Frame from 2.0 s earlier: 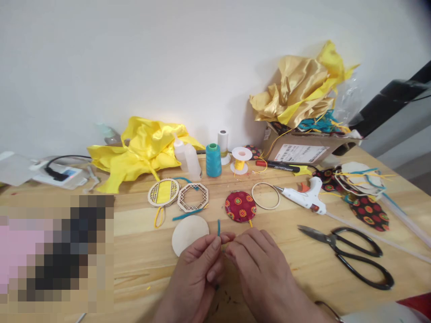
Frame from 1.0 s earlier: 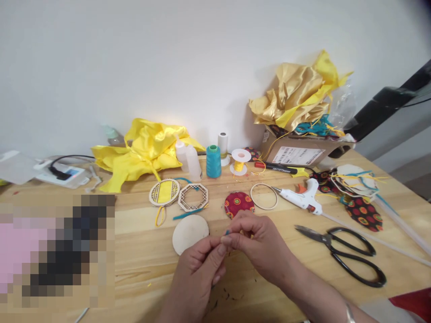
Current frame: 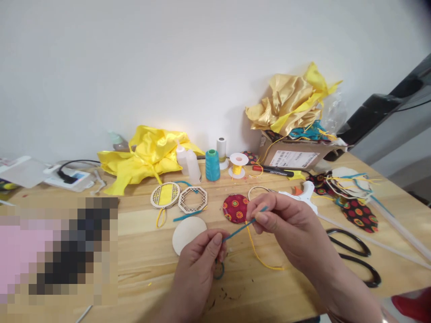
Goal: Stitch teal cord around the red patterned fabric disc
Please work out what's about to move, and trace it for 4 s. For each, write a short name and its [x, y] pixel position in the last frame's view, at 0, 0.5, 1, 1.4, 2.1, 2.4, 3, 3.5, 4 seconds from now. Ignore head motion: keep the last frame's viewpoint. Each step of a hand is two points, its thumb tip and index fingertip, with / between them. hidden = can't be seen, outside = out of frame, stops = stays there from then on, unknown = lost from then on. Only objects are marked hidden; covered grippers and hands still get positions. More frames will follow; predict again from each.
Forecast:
long teal cord: [239, 231] [247, 274] [233, 281] [233, 278] [235, 272] [235, 270] [237, 268] [235, 250] [233, 262]
left hand: [223, 233]/[229, 238] [222, 229]/[224, 233] [221, 231]/[220, 233] [223, 238]/[226, 242] [222, 240]/[226, 239] [226, 241]/[229, 238] [229, 241]/[233, 240] [236, 256]/[260, 282] [231, 229]/[236, 239]
right hand: [252, 213]/[258, 223] [291, 313]/outside [229, 241]/[234, 260] [231, 233]/[236, 249] [236, 226]/[241, 241] [239, 226]/[243, 241] [242, 222]/[246, 236] [244, 238]/[240, 245] [247, 284]/[250, 300]

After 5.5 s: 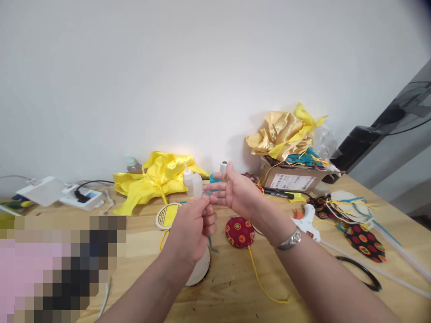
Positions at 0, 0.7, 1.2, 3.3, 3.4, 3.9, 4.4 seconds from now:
long teal cord: [211, 244] [209, 299] [222, 262] [225, 284] [223, 285] [225, 315] [226, 307]
black scissors: [357, 269] [357, 269] [357, 269] [357, 269] [357, 269] [357, 269] [327, 270]
left hand: [215, 196]/[213, 203] [212, 227]/[217, 235] [233, 265]/[222, 297] unknown
right hand: [228, 162]/[214, 175] [257, 134]/[251, 144] [226, 268]/[214, 294] [243, 247]/[245, 255] [241, 251]/[244, 260] [234, 259]/[237, 270] [328, 268]/[322, 261]

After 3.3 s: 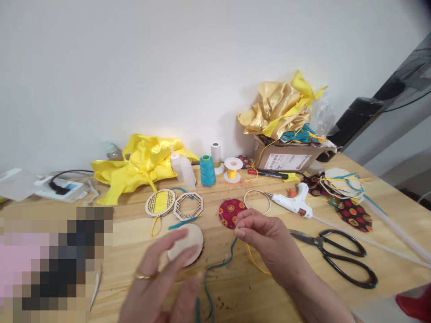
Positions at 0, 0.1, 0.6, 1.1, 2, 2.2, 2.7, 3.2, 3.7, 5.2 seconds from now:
long teal cord: [214, 267] [213, 268] [215, 296] [217, 287] [215, 297] [214, 297] [214, 299] [213, 298] [215, 269] [214, 285]
black scissors: [327, 250] [327, 250] [327, 250] [318, 244] [262, 275] [254, 269] [248, 266] [295, 254] [327, 252] [327, 252]
right hand: [234, 230]/[236, 237] [232, 234]/[234, 242] [225, 242]/[228, 252] [319, 242]/[313, 236] [276, 315]/[270, 298] [255, 308]/[263, 289] [245, 294]/[264, 290] [288, 275]/[298, 272] [289, 248]/[282, 244] [244, 224]/[244, 231]

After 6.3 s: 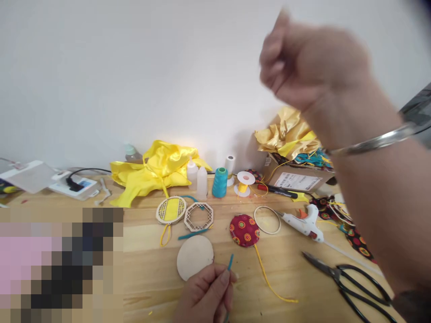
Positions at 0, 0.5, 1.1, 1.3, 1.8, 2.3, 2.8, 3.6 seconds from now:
long teal cord: [230, 264] [220, 294] [235, 251] [232, 246] [235, 250] [240, 257] [240, 257] [243, 267]
sewing needle with thread: hidden hidden [244, 241] [245, 241] [243, 273] [244, 248] [247, 255] hidden
left hand: [231, 269]/[236, 283] [214, 262]/[217, 260] [237, 253]/[242, 264] [234, 252]/[238, 259] [238, 258]/[241, 265] [239, 266]/[245, 273] [240, 266]/[246, 275] [241, 270]/[246, 293]

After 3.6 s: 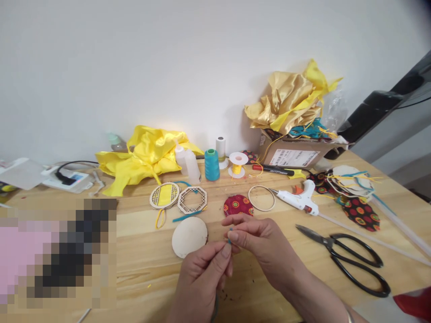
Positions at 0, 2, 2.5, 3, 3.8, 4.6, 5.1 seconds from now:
long teal cord: [229, 242] [237, 264] [233, 263] [240, 270] [209, 259] [230, 277] [226, 272]
left hand: [228, 245]/[233, 265] [225, 211]/[226, 213] [220, 205]/[221, 206] [215, 202]/[215, 205] [203, 191]/[205, 197] [211, 216]/[214, 221] [205, 234]/[219, 248]

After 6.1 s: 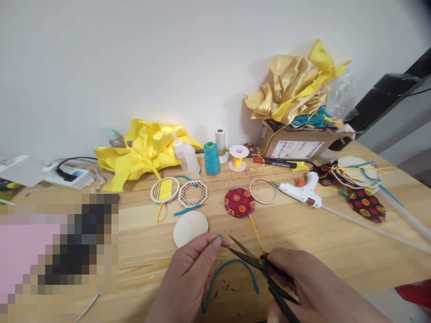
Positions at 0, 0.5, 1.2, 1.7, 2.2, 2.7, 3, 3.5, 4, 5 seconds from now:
long teal cord: [224, 266] [227, 263] [226, 263] [222, 267] [224, 260] [238, 261] [249, 271] [231, 262] [230, 260] [227, 262]
black scissors: [265, 269] [254, 263] [312, 272] [345, 245] stops
sewing needle with thread: hidden hidden hidden hidden hidden hidden hidden [260, 201] [255, 200] [225, 239]
left hand: [224, 238]/[228, 247] [230, 245]/[235, 255] [202, 223]/[218, 229] [191, 219]/[220, 216] [204, 232]/[229, 222] [232, 248]/[237, 257] [235, 250]/[236, 270] [226, 243]/[226, 255] [221, 237]/[220, 249] [221, 225]/[220, 233]
right hand: [271, 309]/[275, 295] [251, 291]/[263, 291] [327, 287]/[317, 287] [283, 251]/[274, 239] [224, 248]/[226, 257] [235, 245]/[238, 259] [239, 246]/[242, 258] [269, 204]/[266, 210] [265, 205]/[260, 207] [239, 235]/[236, 247]

